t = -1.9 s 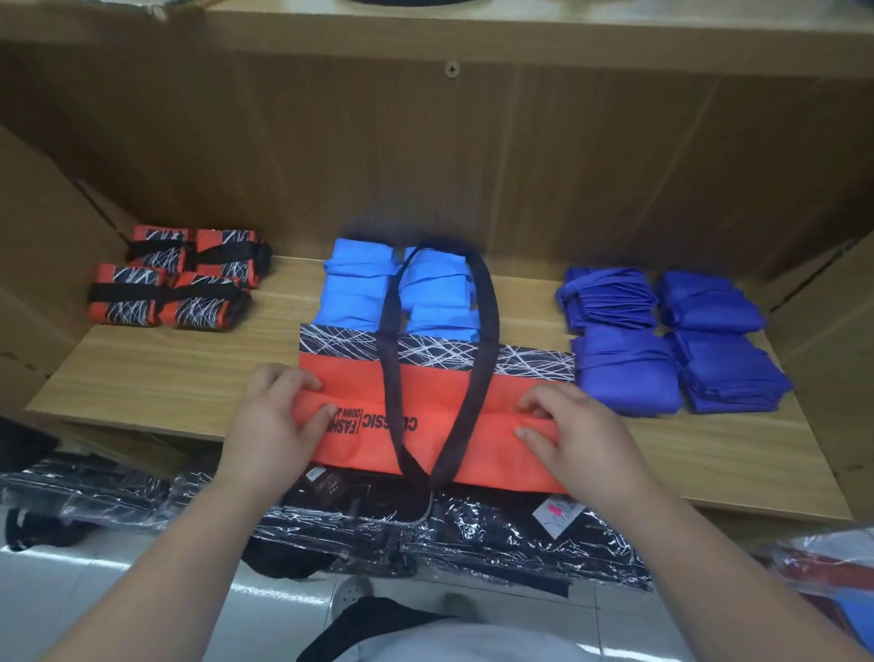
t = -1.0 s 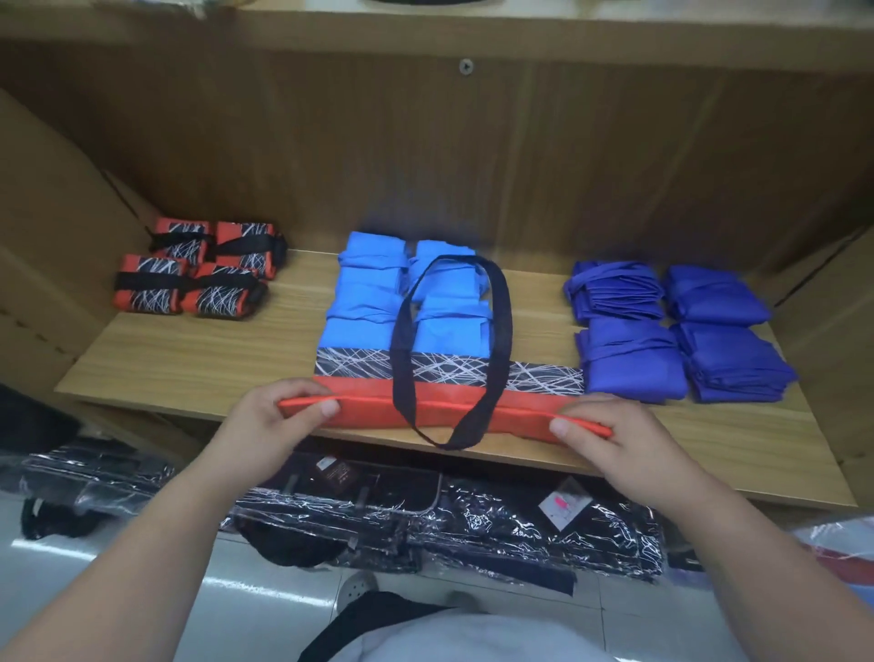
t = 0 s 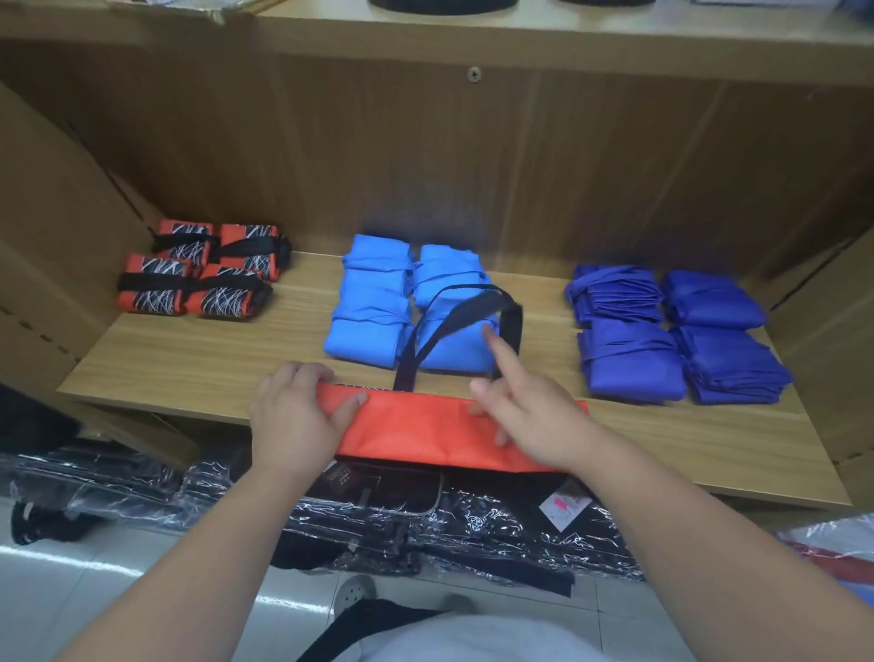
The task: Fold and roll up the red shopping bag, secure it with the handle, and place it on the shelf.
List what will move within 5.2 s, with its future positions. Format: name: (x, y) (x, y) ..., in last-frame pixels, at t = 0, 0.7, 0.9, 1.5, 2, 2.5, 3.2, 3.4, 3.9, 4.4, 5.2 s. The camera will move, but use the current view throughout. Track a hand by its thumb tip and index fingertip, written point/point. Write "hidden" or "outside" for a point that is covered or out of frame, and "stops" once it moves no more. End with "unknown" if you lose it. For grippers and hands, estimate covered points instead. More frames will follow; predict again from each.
red shopping bag with black handles: (437, 430) (432, 426) (432, 422) (457, 412) (516, 412) (497, 401) (499, 403) (500, 403) (535, 431) (518, 446) (519, 452)
left hand: (361, 398)/(328, 385) (338, 401)/(304, 379) (348, 397)/(325, 372) (439, 373)/(432, 355) (488, 385)/(503, 330) (543, 456)/(549, 406) (549, 469)/(550, 411) (552, 490)/(553, 417) (547, 474)/(536, 441) (507, 422)/(517, 412) (503, 410)/(502, 417)
right hand: (469, 378)/(472, 337) (513, 356)/(516, 364) (490, 428)/(477, 410) (475, 472)/(452, 431) (555, 429)/(541, 417) (590, 455)/(585, 384) (564, 435)/(560, 406) (561, 444)/(563, 421) (559, 477)/(559, 408) (525, 426)/(531, 423) (518, 406)/(515, 413)

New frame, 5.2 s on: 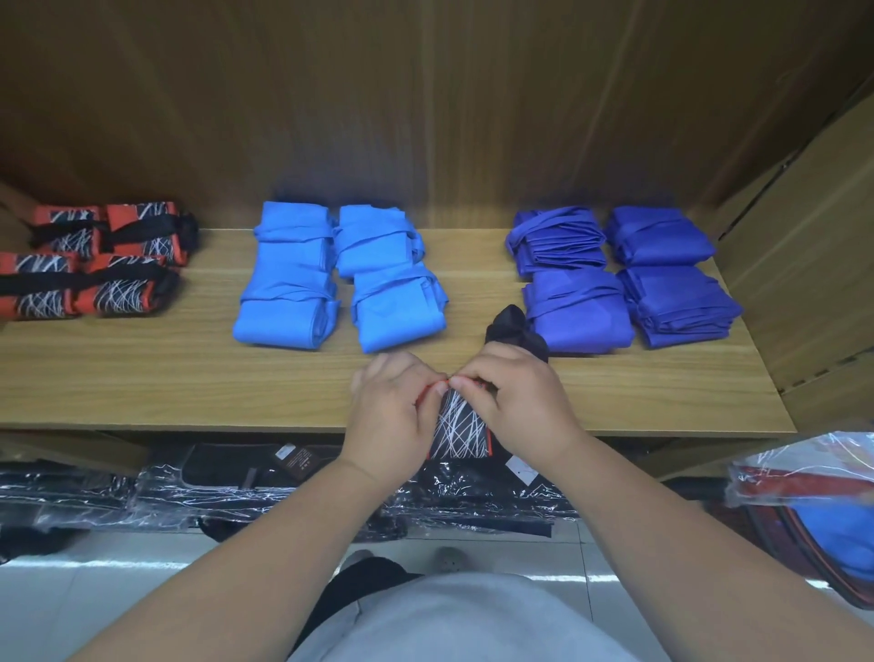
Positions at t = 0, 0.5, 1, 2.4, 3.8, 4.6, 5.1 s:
red shopping bag with black handles: (460, 423) (451, 423) (422, 393) (293, 254) (405, 404) (425, 387) (433, 395)
left hand: (439, 381)/(441, 388) (449, 398)/(442, 381) (411, 343)/(413, 322) (271, 213)/(256, 187) (415, 386)/(377, 361) (440, 394)/(424, 396) (424, 387)/(422, 406)
right hand: (454, 375)/(456, 382) (441, 416)/(441, 380) (423, 359)/(413, 345) (417, 437)/(480, 399) (474, 329)/(453, 413) (434, 373)/(440, 389) (442, 415)/(432, 361)

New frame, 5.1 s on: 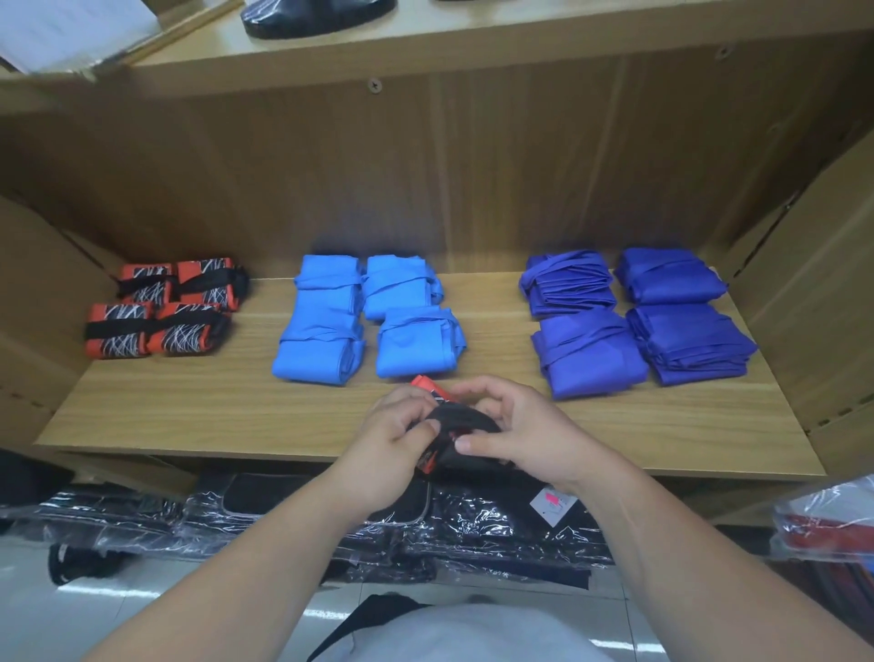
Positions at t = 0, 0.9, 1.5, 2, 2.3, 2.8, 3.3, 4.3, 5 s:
red shopping bag with black handles: (445, 429) (445, 425) (437, 415) (420, 417) (416, 411) (411, 419) (421, 415) (406, 417) (423, 428)
left hand: (436, 420)/(436, 438) (432, 421)/(438, 429) (426, 398)/(431, 414) (391, 418)/(419, 405) (398, 395)/(415, 400) (389, 414)/(415, 400) (405, 381)/(423, 399) (390, 390)/(417, 377) (410, 385)/(423, 392)
right hand: (452, 447)/(444, 396) (472, 398)/(473, 430) (482, 391)/(466, 403) (451, 392)/(448, 403) (449, 391)/(435, 406) (440, 389)/(436, 411) (434, 374)/(436, 403) (419, 371)/(411, 381) (432, 369)/(437, 392)

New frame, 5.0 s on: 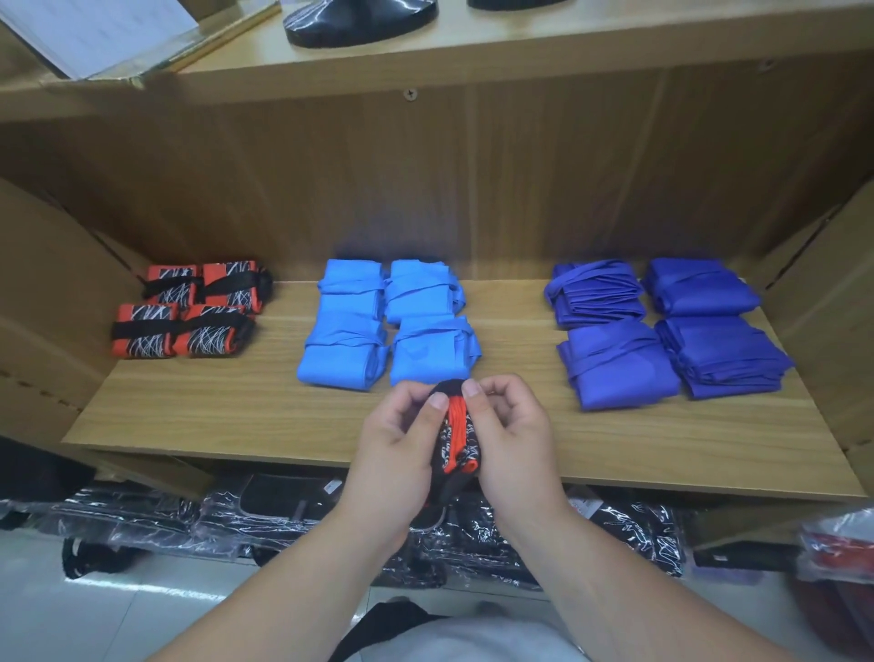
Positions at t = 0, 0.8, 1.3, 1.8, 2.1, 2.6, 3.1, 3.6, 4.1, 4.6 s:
red shopping bag with black handles: (456, 440) (446, 452) (462, 444) (427, 432) (391, 421) (279, 384) (155, 383) (110, 392) (125, 385) (137, 374)
left hand: (442, 395)/(457, 403) (435, 401)/(444, 398) (443, 386)/(457, 400) (399, 390)/(414, 367) (389, 392)/(380, 355) (269, 362)/(263, 328) (135, 359)/(135, 350) (83, 403)/(83, 364) (102, 416)/(124, 382) (125, 413)/(122, 372)
right hand: (465, 379)/(469, 403) (455, 382)/(448, 391) (476, 374)/(474, 394) (430, 390)/(425, 384) (403, 385)/(400, 378) (306, 329)/(305, 365) (180, 368)/(185, 366) (134, 369)/(137, 367) (154, 374)/(162, 360) (161, 373)/(158, 361)

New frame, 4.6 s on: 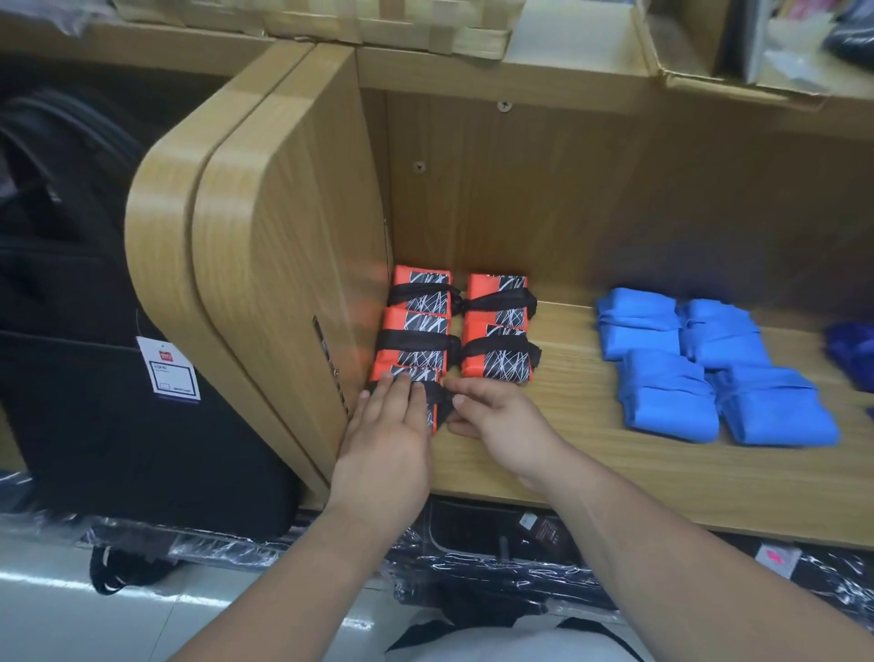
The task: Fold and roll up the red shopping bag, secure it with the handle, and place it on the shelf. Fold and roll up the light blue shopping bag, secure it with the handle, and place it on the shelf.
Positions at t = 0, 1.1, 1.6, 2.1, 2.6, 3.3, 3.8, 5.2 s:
left hand: (407, 443)/(402, 395) outside outside outside outside outside outside outside
right hand: (457, 401)/(442, 385) outside outside outside outside outside outside outside

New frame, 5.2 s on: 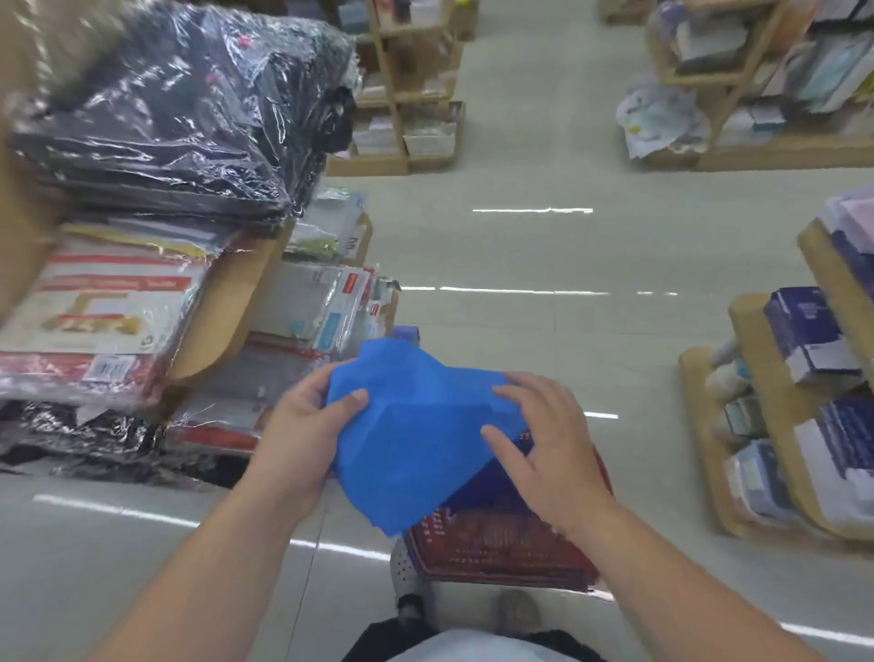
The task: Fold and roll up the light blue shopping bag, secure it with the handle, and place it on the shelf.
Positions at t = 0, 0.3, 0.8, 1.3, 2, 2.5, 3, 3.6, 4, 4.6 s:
light blue shopping bag: (417, 430) (297, 515) outside outside outside outside outside outside outside outside
left hand: (364, 393)/(373, 369) (149, 530)/(171, 509) outside outside outside outside outside outside outside outside
right hand: (486, 425)/(494, 392) (441, 439)/(442, 398) (62, 617)/(131, 608) outside outside outside outside outside outside outside

